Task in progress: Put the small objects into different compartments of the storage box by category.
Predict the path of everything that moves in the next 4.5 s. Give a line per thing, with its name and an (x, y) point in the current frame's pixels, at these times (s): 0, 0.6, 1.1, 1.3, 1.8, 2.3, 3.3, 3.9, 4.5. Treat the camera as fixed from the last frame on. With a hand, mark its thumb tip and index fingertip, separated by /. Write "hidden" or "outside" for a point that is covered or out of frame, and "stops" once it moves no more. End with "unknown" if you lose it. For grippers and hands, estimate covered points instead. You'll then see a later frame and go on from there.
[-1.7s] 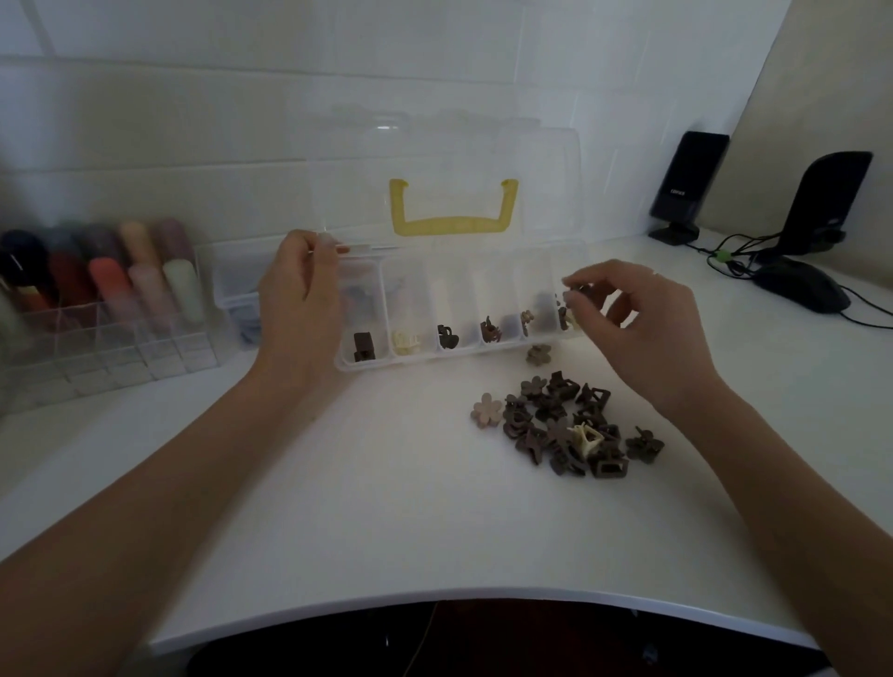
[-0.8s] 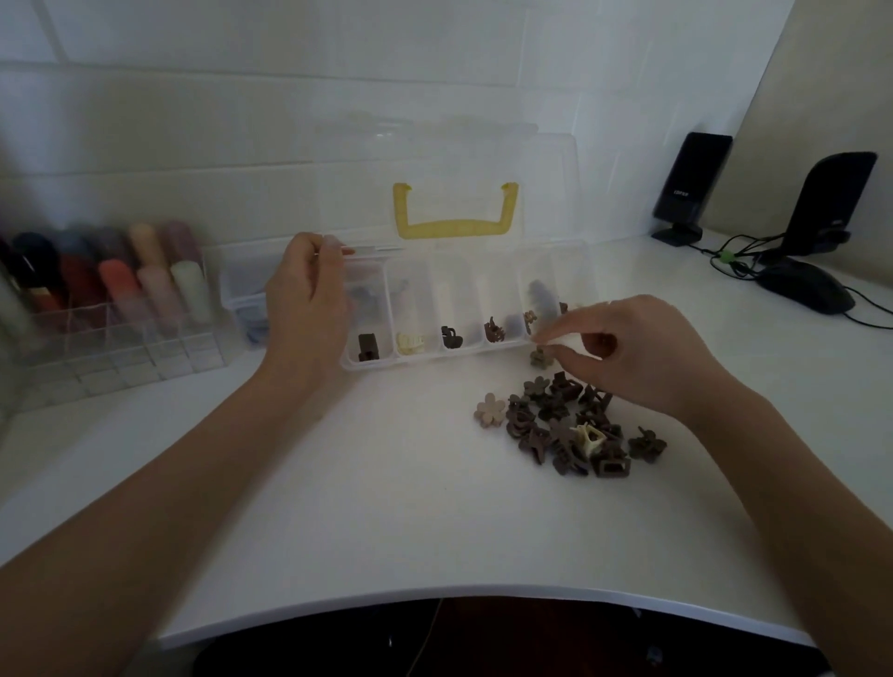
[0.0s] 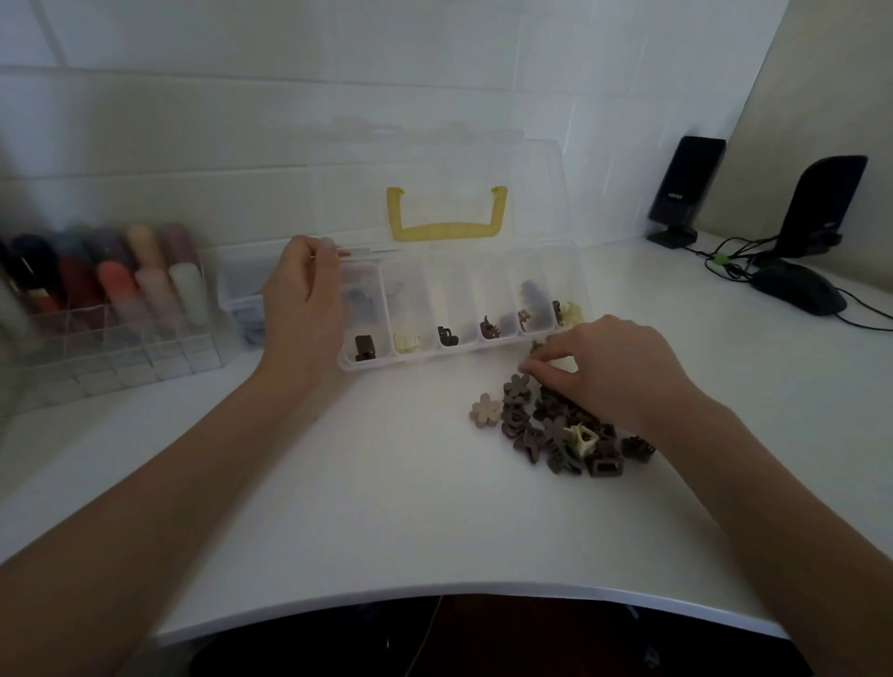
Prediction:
beige flower hair clip: (537, 350) (543, 350) (552, 363) (557, 325) (565, 302) stops
dark brown square hair clip: (551, 385) (551, 385) (551, 385) (551, 385) (551, 385) (543, 380) (362, 334) stops
dark brown square hair clip: (580, 398) (580, 398) (580, 398) (580, 398) (580, 398) (580, 398) (580, 398) (580, 398) (537, 384)
right hand: (516, 354)/(519, 351) (536, 337)/(541, 330) (552, 362)/(550, 362) (544, 333)/(550, 320) (580, 283)/(567, 273) (532, 378)/(525, 362) (386, 333)/(378, 324) (539, 366)/(538, 370) (522, 396)/(526, 381)

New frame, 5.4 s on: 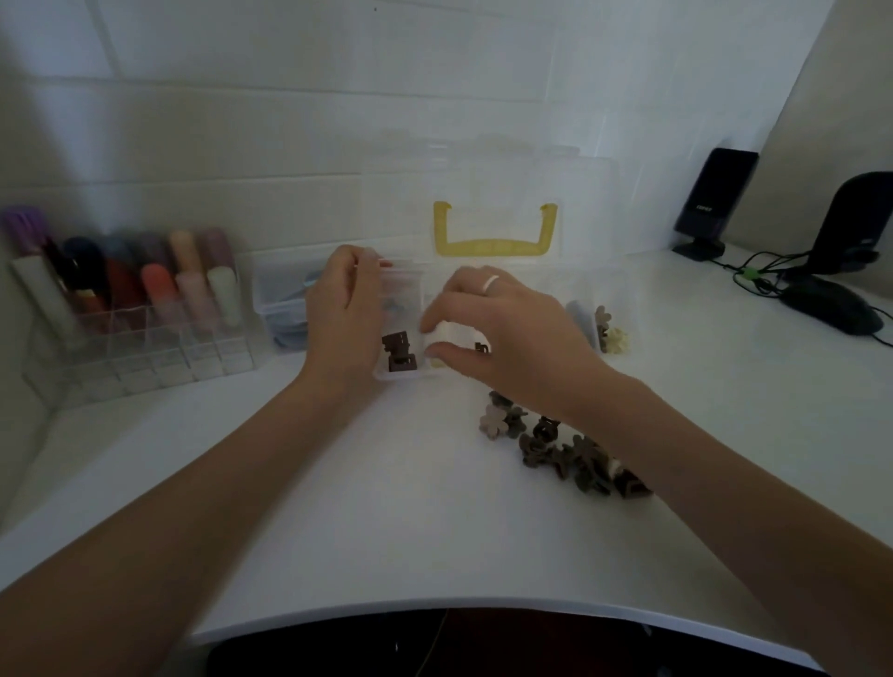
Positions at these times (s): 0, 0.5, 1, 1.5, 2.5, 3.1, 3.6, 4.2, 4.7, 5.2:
gray-brown flower hair clip: (501, 398) (501, 398) (501, 398) (499, 407) (614, 286) (582, 302) hidden hidden hidden hidden
pale pink flower hair clip: (494, 422) (494, 422) (494, 422) (494, 422) (494, 422) (494, 422) (494, 422) (497, 420) (606, 293) (586, 306)
left hand: (366, 250)/(384, 268) (365, 253)/(383, 268) (362, 251)/(380, 272) (363, 248)/(381, 277) (347, 248)/(366, 262) stops
right hand: (427, 345)/(425, 329) (513, 391)/(503, 378) (518, 410)/(504, 397) (505, 398)/(507, 397) (621, 271)/(625, 282) (598, 298)/(588, 291) (563, 337)/(543, 351) (476, 425)/(468, 413) (600, 286)/(614, 280) (591, 302)/(583, 303)

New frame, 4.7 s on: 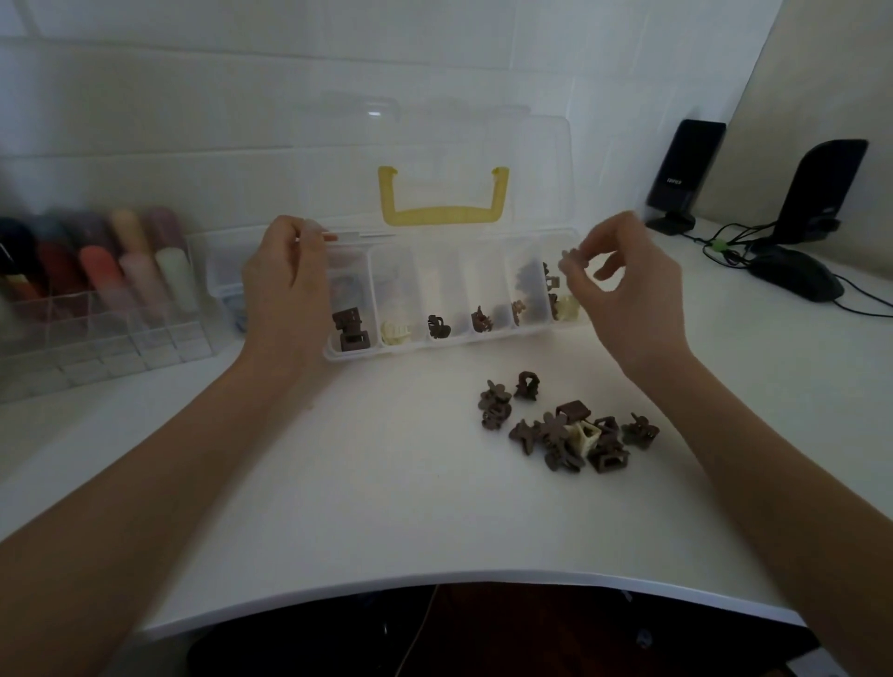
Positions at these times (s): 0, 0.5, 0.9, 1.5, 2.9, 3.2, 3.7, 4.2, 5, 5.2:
pale pink flower hair clip: (572, 261) (554, 277) (550, 277) (550, 277) hidden hidden hidden hidden hidden hidden
small dark brown hair clip: (494, 416) (494, 416) (484, 403) (470, 386) (445, 330) stops
gray-brown flower hair clip: (494, 395) (494, 395) (494, 395) (454, 381) (449, 385) (449, 385) (458, 375) (522, 270) (570, 272) (573, 269)
right hand: (568, 257)/(582, 250) (560, 273)/(552, 276) (450, 422)/(447, 384) (461, 400)/(437, 374) (452, 322)/(442, 323) (464, 325)/(452, 323) (461, 379)/(440, 364) (517, 281)/(524, 267) (559, 275)/(568, 264) (560, 272)/(576, 260)

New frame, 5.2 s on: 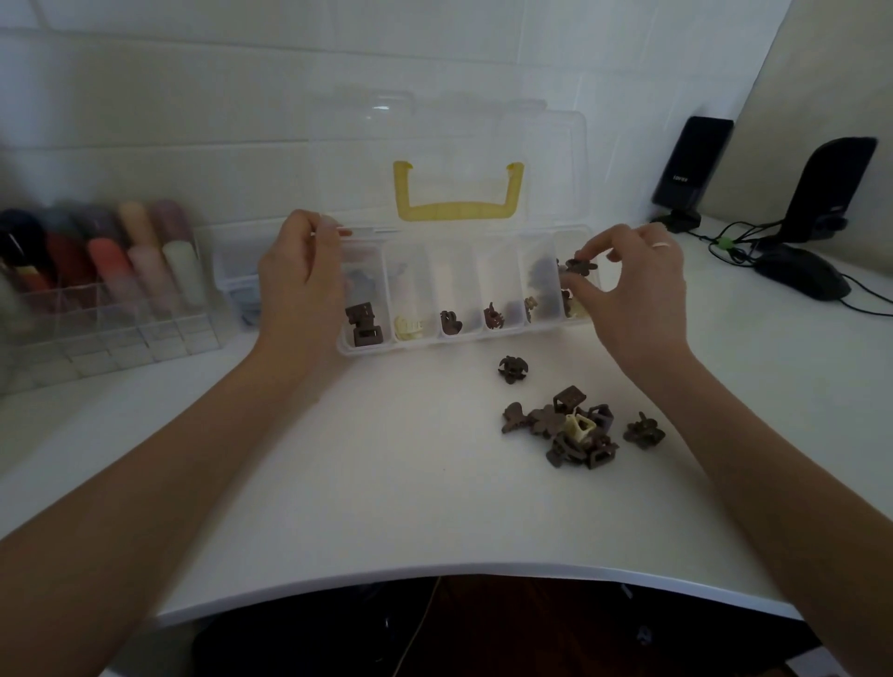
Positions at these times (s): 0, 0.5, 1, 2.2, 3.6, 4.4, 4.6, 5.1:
gray-brown flower hair clip: (579, 265) (561, 263) hidden hidden hidden hidden hidden hidden
small brown hair clip: (515, 417) (515, 417) hidden (536, 279) (530, 311) stops
dark brown flower hair clip: (513, 370) (513, 370) (513, 370) (513, 370) (490, 310) (579, 244) (578, 245) (562, 261)
right hand: (566, 268)/(582, 256) (604, 259)/(582, 244) (480, 427)/(517, 373) (539, 286)/(541, 274) (486, 328)/(493, 287) (581, 251)/(571, 221) (580, 250)/(583, 226) (570, 271)/(568, 236)

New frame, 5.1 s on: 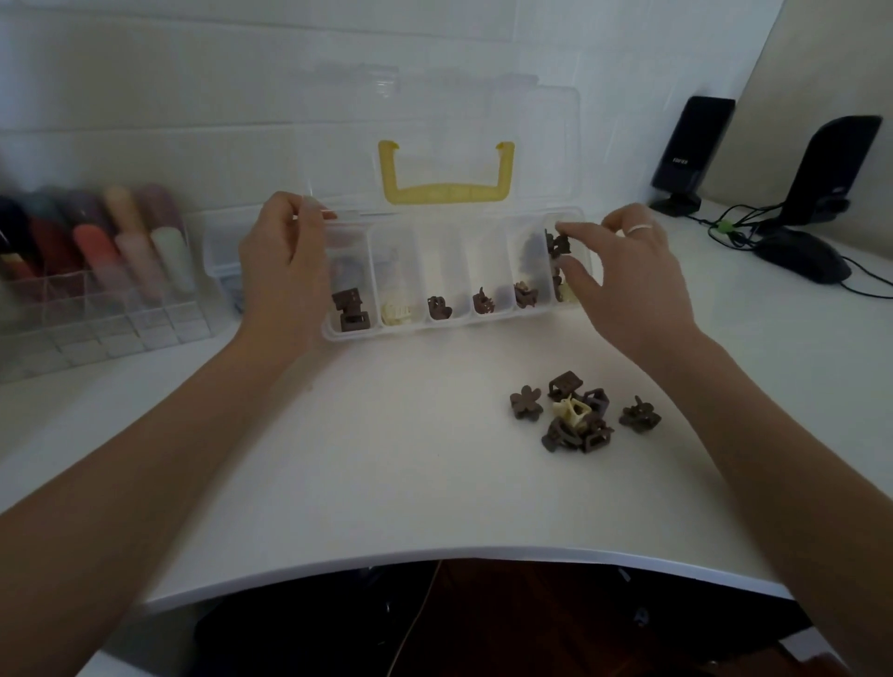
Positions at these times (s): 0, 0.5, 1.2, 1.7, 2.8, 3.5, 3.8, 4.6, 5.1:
dark brown flower hair clip: (558, 244) (577, 269) stops
brown flower hair clip: (526, 402) (526, 402) (555, 251) (564, 253) (557, 244) stops
brown square hair clip: (565, 384) (565, 384) (565, 384) (565, 384) hidden (489, 313) (486, 297) (357, 298) (355, 315)
right hand: (566, 254)/(564, 219) (486, 431)/(487, 386) (532, 268)/(534, 253) (560, 257)/(546, 243) (502, 397)/(555, 376) (494, 333)/(470, 313) (478, 323)/(475, 292) (374, 310)/(376, 279) (507, 340)/(474, 310)

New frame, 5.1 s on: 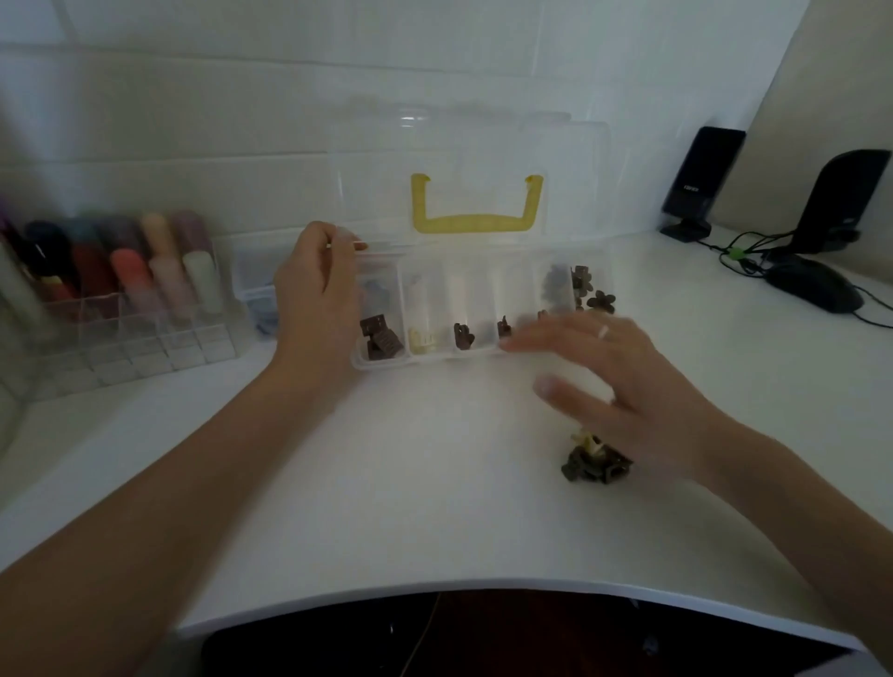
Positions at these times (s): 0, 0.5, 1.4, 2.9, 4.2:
cream square hair clip: (587, 441) (476, 407) (442, 391) (380, 307) (380, 307)
gray square hair clip: (615, 431) (615, 431) (615, 431) (433, 412) (375, 350)
gray-brown square hair clip: (576, 468) (452, 405) (413, 443) stops
right hand: (532, 372)/(497, 340) (432, 426)/(415, 394) (435, 410)/(436, 375) (407, 395)/(417, 381) (373, 352)/(362, 346)

